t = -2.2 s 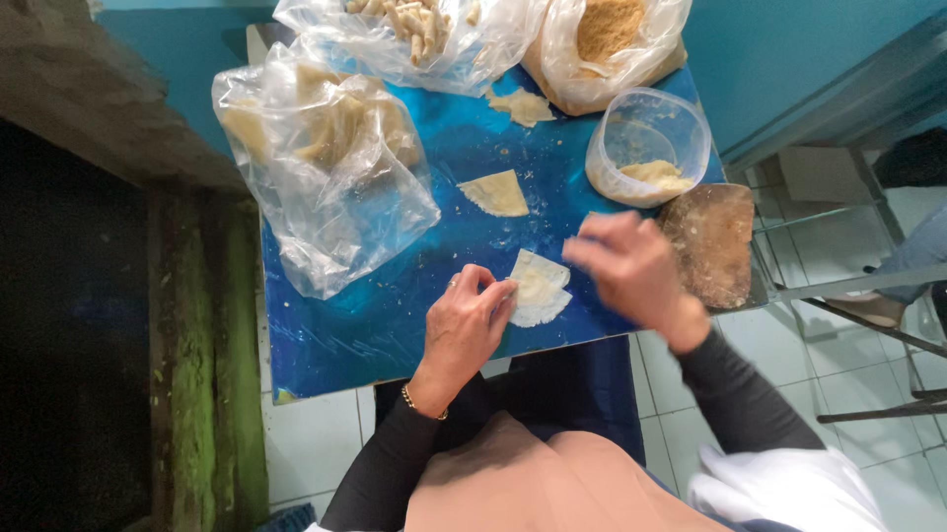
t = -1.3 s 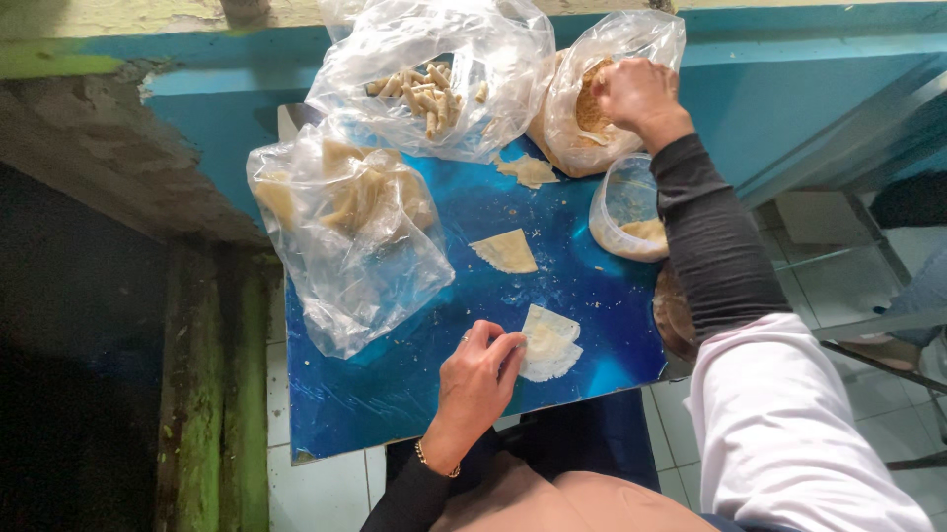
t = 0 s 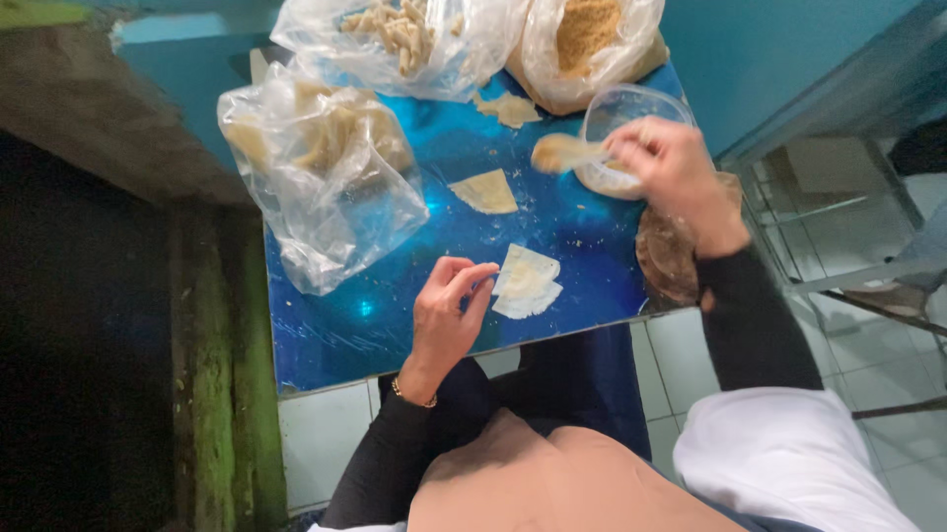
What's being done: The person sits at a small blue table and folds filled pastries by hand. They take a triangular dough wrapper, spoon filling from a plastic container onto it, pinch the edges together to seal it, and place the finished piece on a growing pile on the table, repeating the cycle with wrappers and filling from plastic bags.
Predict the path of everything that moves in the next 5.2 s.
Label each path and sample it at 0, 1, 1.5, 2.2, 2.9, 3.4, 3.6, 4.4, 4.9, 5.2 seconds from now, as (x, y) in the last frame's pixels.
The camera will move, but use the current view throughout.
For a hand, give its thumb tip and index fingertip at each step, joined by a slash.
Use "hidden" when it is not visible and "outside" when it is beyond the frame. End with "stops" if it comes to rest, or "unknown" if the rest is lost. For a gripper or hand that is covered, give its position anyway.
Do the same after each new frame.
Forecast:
small plastic spoon: (574, 152) (553, 277) (614, 48) (575, 70) stops
left hand: (491, 284)/(494, 267) (518, 321)/(533, 300) (494, 322)/(487, 308) (506, 311)/(502, 308) (520, 313)/(522, 307) (518, 290)/(514, 287) (514, 286)/(509, 279) (516, 285)/(512, 281) (516, 293)/(521, 287) (527, 285)/(517, 283)
right hand: (621, 150)/(614, 150) (601, 273)/(581, 265) (631, 39)/(629, 37) (553, 296)/(560, 288) (540, 320)/(535, 296) (527, 281)/(527, 266) (537, 289)/(537, 270) (539, 285)/(530, 279) (539, 275)/(539, 265) (542, 285)/(539, 272)

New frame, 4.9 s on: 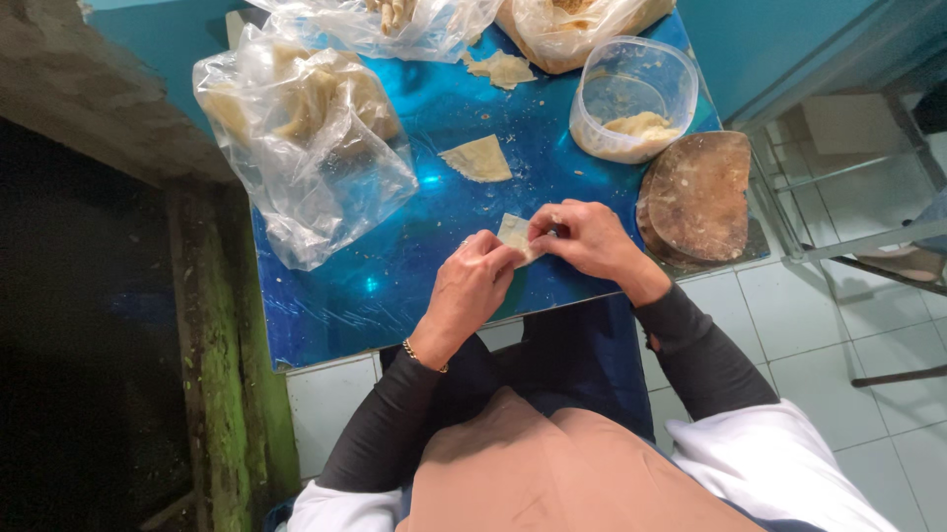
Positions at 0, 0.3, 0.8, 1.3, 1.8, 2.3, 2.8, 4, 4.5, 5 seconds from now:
left hand: (513, 265)/(518, 258) (525, 257)/(514, 255) (519, 250)/(512, 247) (515, 245)/(508, 236) (517, 246)/(508, 232) (509, 257)/(508, 252) (503, 244)/(502, 244) (501, 242)/(497, 240) (508, 248)/(495, 233) (497, 287)/(511, 264)
right hand: (538, 246)/(537, 235) (540, 256)/(537, 243) (533, 259)/(533, 247) (558, 284)/(524, 260) (548, 291)/(518, 270) (525, 247)/(527, 244) (525, 251)/(522, 244) (557, 273)/(529, 249) (516, 239)/(512, 232) (517, 239)/(516, 237)

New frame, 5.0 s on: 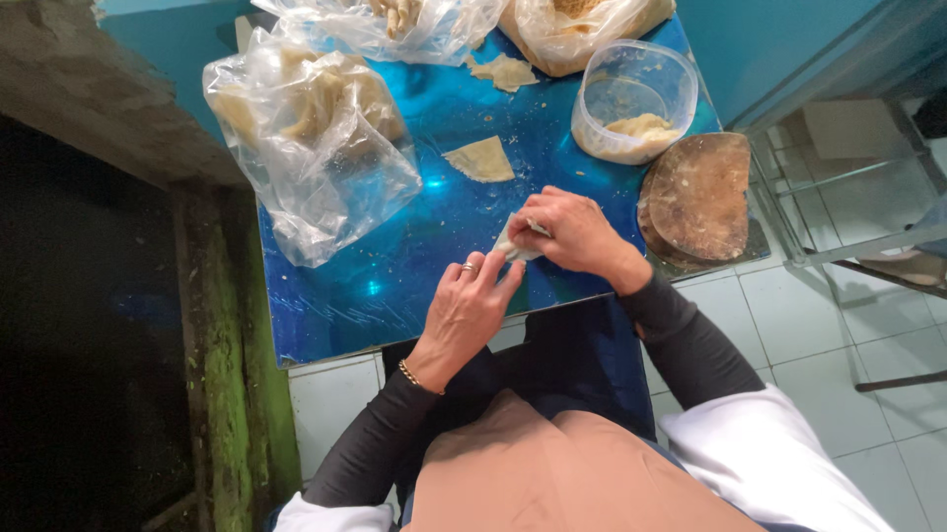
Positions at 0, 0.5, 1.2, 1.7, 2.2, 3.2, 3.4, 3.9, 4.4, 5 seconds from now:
small plastic spoon: (574, 28) (574, 28) (574, 28) (574, 28) (574, 28) (574, 28) (574, 28) (574, 28) (590, 16) (606, 3)
pale triangular dough wrapper: (511, 235) (515, 235) (514, 217) (458, 1) outside hidden hidden hidden hidden hidden
left hand: (500, 286)/(514, 263) (506, 296)/(518, 269) (508, 308)/(521, 282) (507, 306)/(524, 283) (498, 301)/(512, 276) (478, 294)/(479, 267) (478, 287)/(476, 260) (466, 297)/(477, 275) (467, 291)/(464, 272) (473, 292)/(468, 275)
right hand: (519, 239)/(518, 237) (518, 231)/(515, 224) (510, 225)/(505, 217) outside outside (619, 157)/(628, 132) (558, 247)/(517, 230) (552, 252)/(525, 248) outside outside

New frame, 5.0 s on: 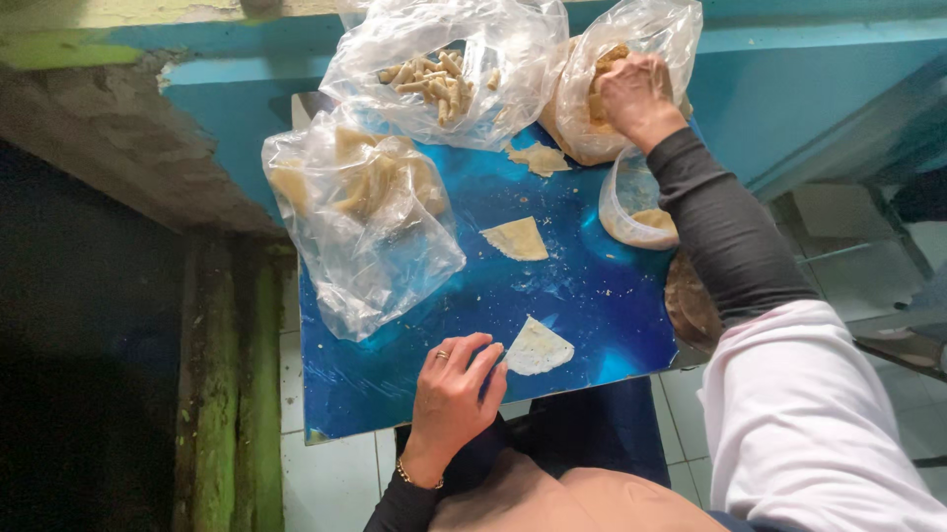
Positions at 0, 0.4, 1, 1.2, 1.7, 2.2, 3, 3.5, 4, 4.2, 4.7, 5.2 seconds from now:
small plastic spoon: (631, 103) (638, 95) (557, 315) (558, 335) (561, 330) (661, 81) hidden hidden hidden hidden hidden hidden
left hand: (501, 365)/(498, 348) (496, 361)/(492, 346) (516, 360)/(526, 329) (523, 368)/(534, 335) (524, 378)/(536, 349) (493, 363)/(491, 346) (502, 363)/(495, 358) (505, 357)/(502, 354) (516, 354)/(512, 353) (521, 357)/(518, 349) (529, 373)/(527, 363) (529, 351)/(525, 348)
right hand: (615, 83)/(621, 94) (650, 85)/(651, 84) (582, 301)/(573, 297) (576, 326)/(567, 317) (583, 318)/(576, 310) (691, 80)/(688, 86) (565, 350)/(572, 334) (565, 348)/(570, 339) (560, 346)/(566, 340) (560, 346)/(567, 326) (545, 375)/(542, 353) (536, 339)/(541, 324)

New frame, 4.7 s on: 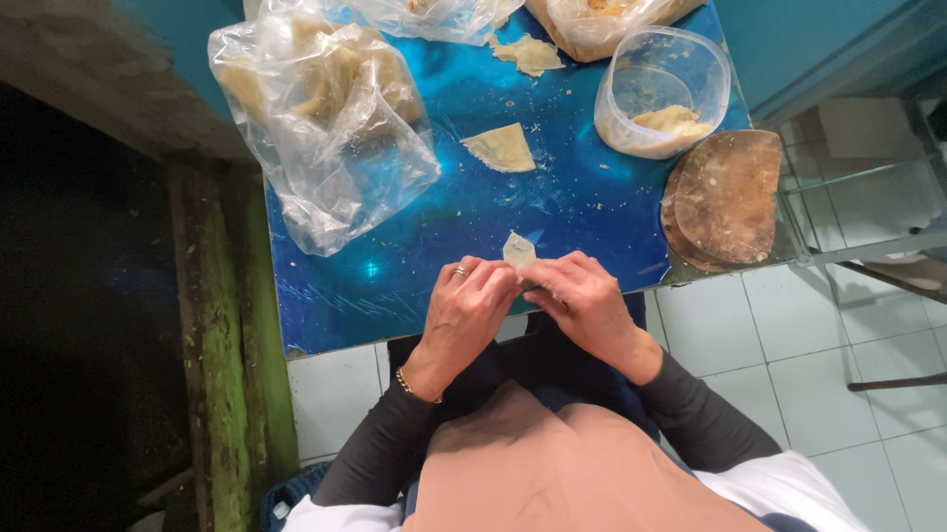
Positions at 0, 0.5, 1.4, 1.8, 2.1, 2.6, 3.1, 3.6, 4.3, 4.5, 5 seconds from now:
whitish triangular dough wrapper: (518, 254) (514, 250) (514, 246) (514, 245) (515, 249) (514, 246) (511, 249) (508, 235) outside hidden hidden
yellowish triangular dough wrapper: (502, 148) (502, 148) (502, 148) (502, 148) (502, 148) (502, 148) (502, 148) (502, 148) (502, 148) (502, 148) (517, 196)
left hand: (514, 292)/(512, 282) (515, 270)/(510, 267) (512, 266)/(508, 263) (512, 272)/(508, 260) (511, 267)/(508, 264) (512, 276)/(514, 261) (508, 265)/(501, 242) (505, 244)/(500, 238) (491, 225)/(484, 220) (483, 224)/(478, 222) (494, 230)/(494, 210)
right hand: (531, 295)/(528, 271) (523, 258)/(529, 243) (526, 262)/(521, 252) (521, 262)/(520, 254) (524, 258)/(531, 249) (526, 252)/(525, 247) (521, 251)/(522, 242) (524, 241)/(515, 224) outside (489, 42)/(495, 40) (545, 209)/(529, 206)

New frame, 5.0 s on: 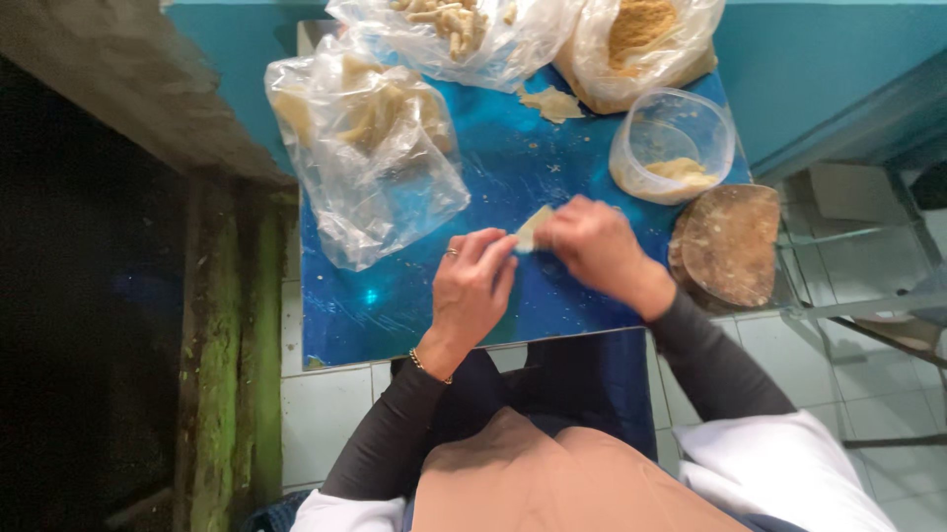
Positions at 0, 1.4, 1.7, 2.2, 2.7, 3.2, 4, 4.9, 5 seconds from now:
small plastic spoon: (627, 71) (627, 71) (627, 71) (627, 71) (627, 71) (635, 59) (645, 44) (560, 233) (563, 230)
left hand: (511, 259)/(513, 241) (520, 272)/(521, 263) (522, 272)/(522, 262) (521, 272)/(522, 264) (520, 275)/(522, 264) (518, 274)/(519, 265) (517, 275)/(520, 264) (520, 272)/(537, 241) (520, 274)/(534, 244)
right hand: (558, 244)/(543, 240) (600, 219)/(584, 201) (652, 198)/(662, 186) (651, 201)/(679, 172) (576, 249)/(545, 224) (649, 28)/(652, 31) (686, 35)/(677, 37) (581, 225)/(577, 221) (584, 221)/(582, 217)

